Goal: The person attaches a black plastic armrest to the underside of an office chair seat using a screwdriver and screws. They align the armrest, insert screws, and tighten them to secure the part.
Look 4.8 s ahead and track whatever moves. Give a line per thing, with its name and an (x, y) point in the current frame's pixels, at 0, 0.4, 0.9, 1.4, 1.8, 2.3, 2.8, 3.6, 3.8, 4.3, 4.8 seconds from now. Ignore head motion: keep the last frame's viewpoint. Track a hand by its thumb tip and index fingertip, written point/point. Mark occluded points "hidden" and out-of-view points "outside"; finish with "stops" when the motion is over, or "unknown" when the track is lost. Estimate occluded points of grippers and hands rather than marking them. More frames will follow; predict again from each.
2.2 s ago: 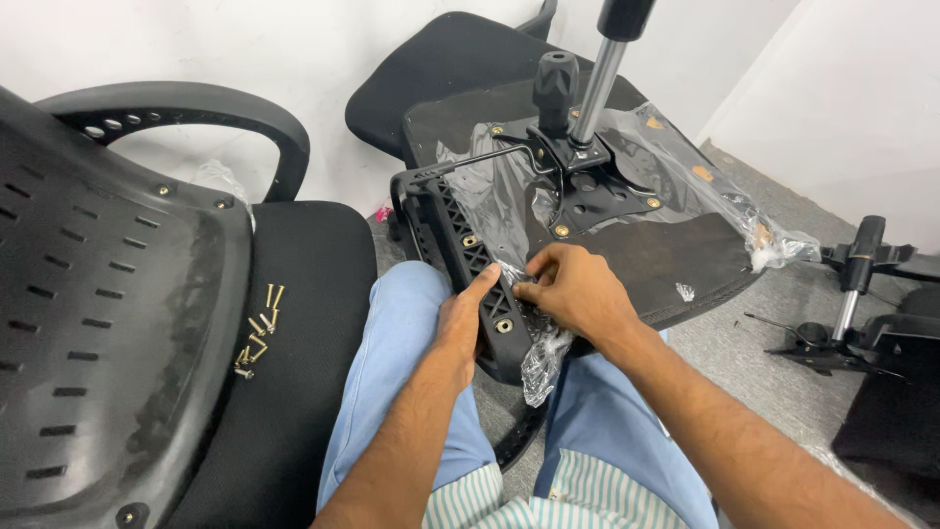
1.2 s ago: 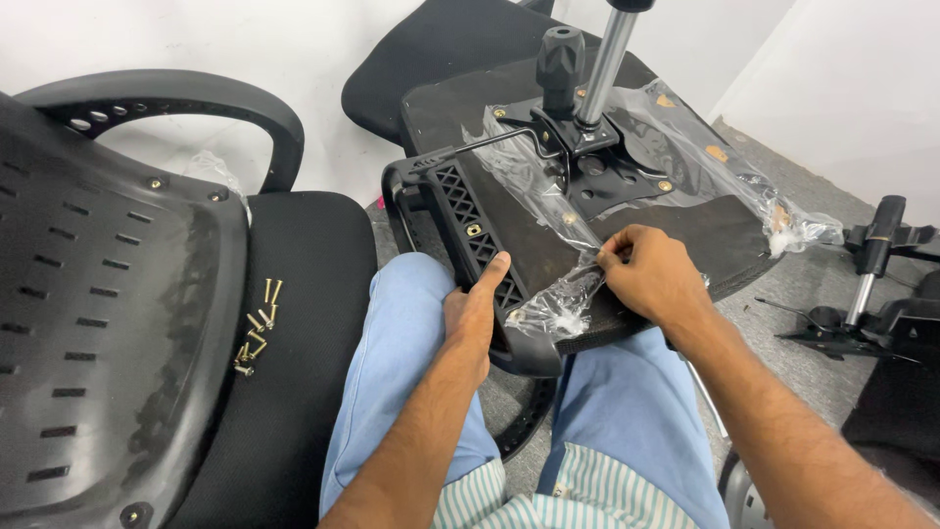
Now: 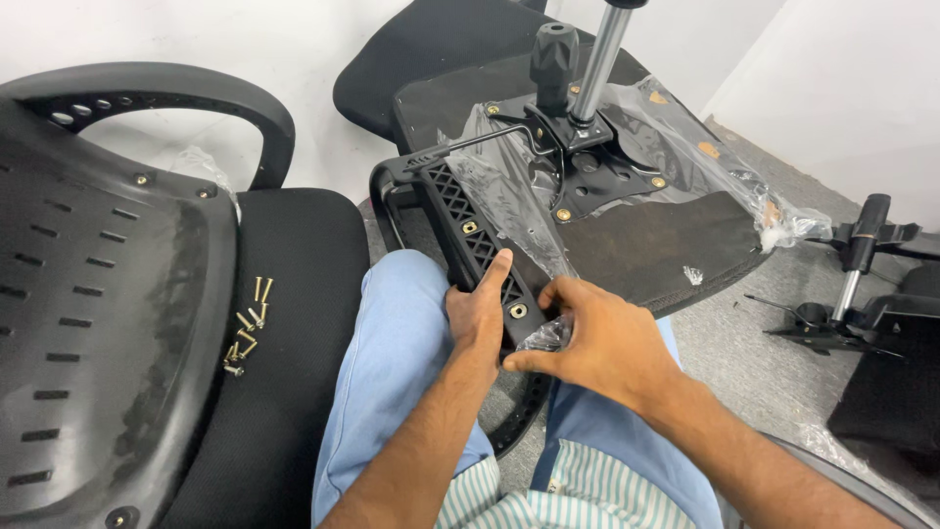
right hand: (515, 366)/(551, 306) (516, 360)/(558, 321) (515, 366)/(559, 326) (519, 363)/(562, 326) (512, 362)/(550, 304) (513, 362)/(557, 320) stops

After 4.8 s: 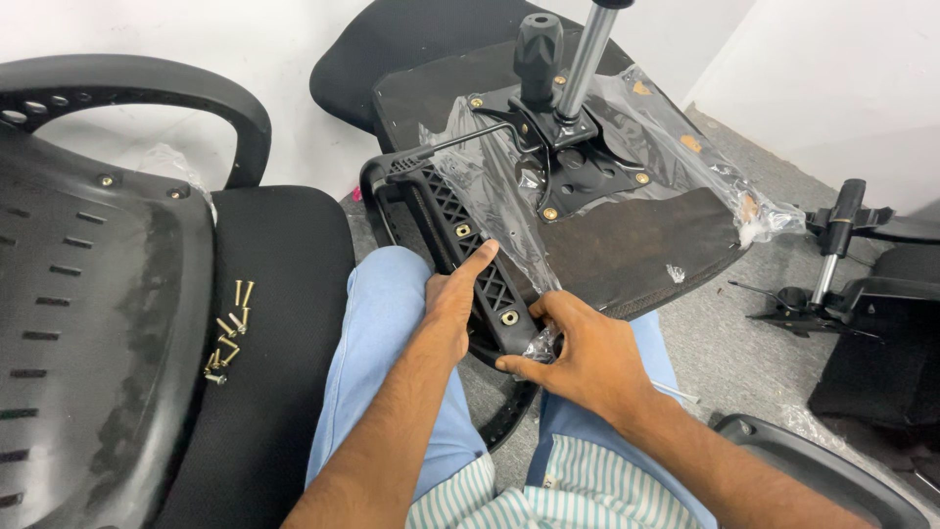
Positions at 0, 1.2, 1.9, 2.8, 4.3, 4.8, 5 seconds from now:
brass screw: (247, 294) hidden hidden (423, 240) (512, 311) stops
left hand: (492, 245)/(484, 265) (300, 270)/(288, 254) (252, 285)/(237, 292) (423, 251)/(423, 239) (504, 317)/(505, 302) (489, 271)/(428, 259) (500, 271)/(449, 282)
right hand: (502, 366)/(542, 321) (499, 351)/(527, 304) stops

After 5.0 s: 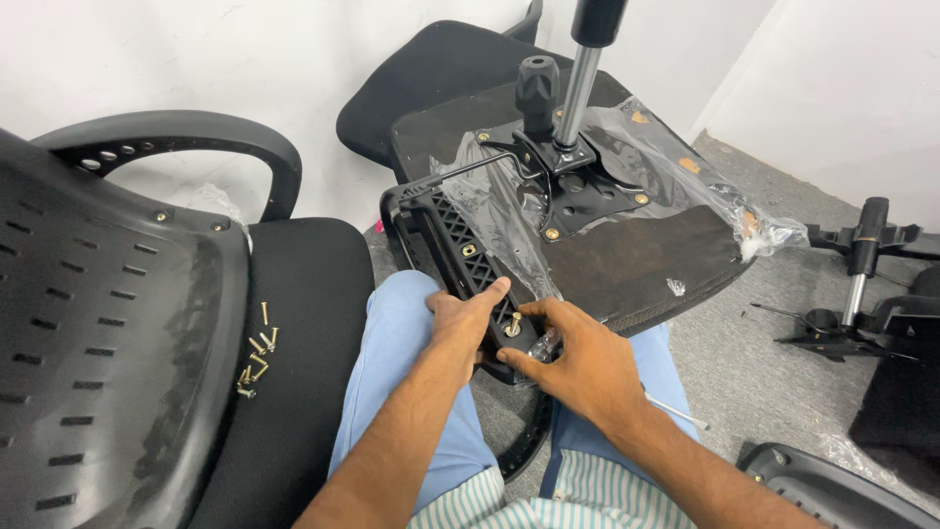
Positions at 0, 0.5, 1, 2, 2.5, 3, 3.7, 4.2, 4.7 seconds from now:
brass screw: (514, 323) (510, 326) (538, 316) hidden hidden hidden hidden hidden hidden
left hand: (505, 285)/(459, 298) (505, 285)/(458, 291) (507, 285)/(459, 288) (506, 284)/(454, 286) (506, 283)/(453, 290) (485, 241)/(430, 239) (501, 254)/(425, 245) stops
right hand: (505, 357)/(529, 314) (513, 328)/(516, 313) (541, 321)/(540, 309) (554, 306)/(540, 302) (501, 356)/(535, 320) stops

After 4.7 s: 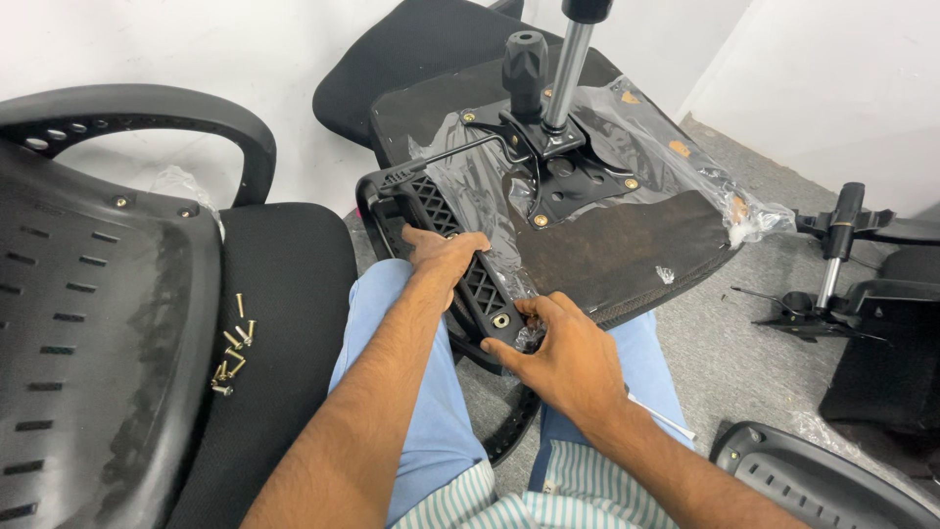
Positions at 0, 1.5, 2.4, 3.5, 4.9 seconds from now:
black-handled screwdriver: (629, 395) hidden (622, 379) hidden (572, 252)
brass screw: hidden (527, 278) (505, 316) hidden (503, 320)
left hand: (484, 245)/(410, 235) (489, 277)/(441, 253) (487, 275)/(444, 253) (490, 278)/(435, 256) (486, 279)/(449, 257)
right hand: (488, 350)/(523, 314) (541, 291)/(545, 270) (523, 317)/(512, 312) (505, 332)/(496, 323) (559, 212)/(544, 204)

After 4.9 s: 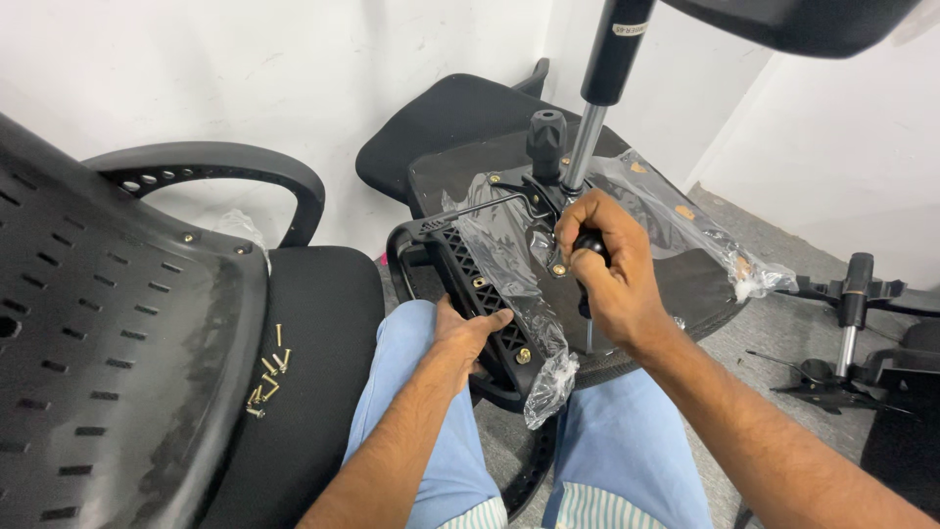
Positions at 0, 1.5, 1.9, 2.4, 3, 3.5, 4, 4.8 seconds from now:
black-handled screwdriver: (589, 287) (571, 286) (562, 294) (558, 295) (545, 301) (552, 301) (551, 307) (541, 307)
left hand: (509, 315)/(476, 294) (507, 313)/(497, 317) (507, 312)/(494, 320) (507, 313)/(496, 321) (507, 315)/(500, 321) stops
right hand: (579, 253)/(566, 245) (586, 284)/(584, 198) (577, 291)/(563, 208) (577, 293)/(562, 210) (547, 302)/(542, 220) (558, 290)/(562, 218) (567, 301)/(563, 225) (546, 311)/(555, 238)

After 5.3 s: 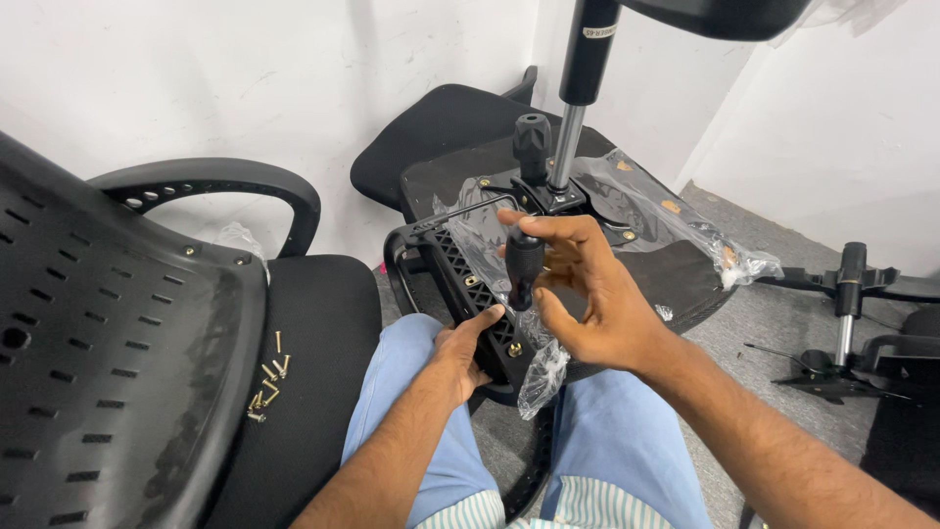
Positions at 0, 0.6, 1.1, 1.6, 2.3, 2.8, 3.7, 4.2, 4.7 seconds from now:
right hand: (542, 295)/(529, 229) (508, 294)/(519, 223) (518, 296)/(524, 228) (532, 294)/(543, 224) (534, 292)/(542, 223) (519, 301)/(539, 222) (520, 292)/(508, 217) (544, 299)/(529, 223) (509, 316)/(521, 223)

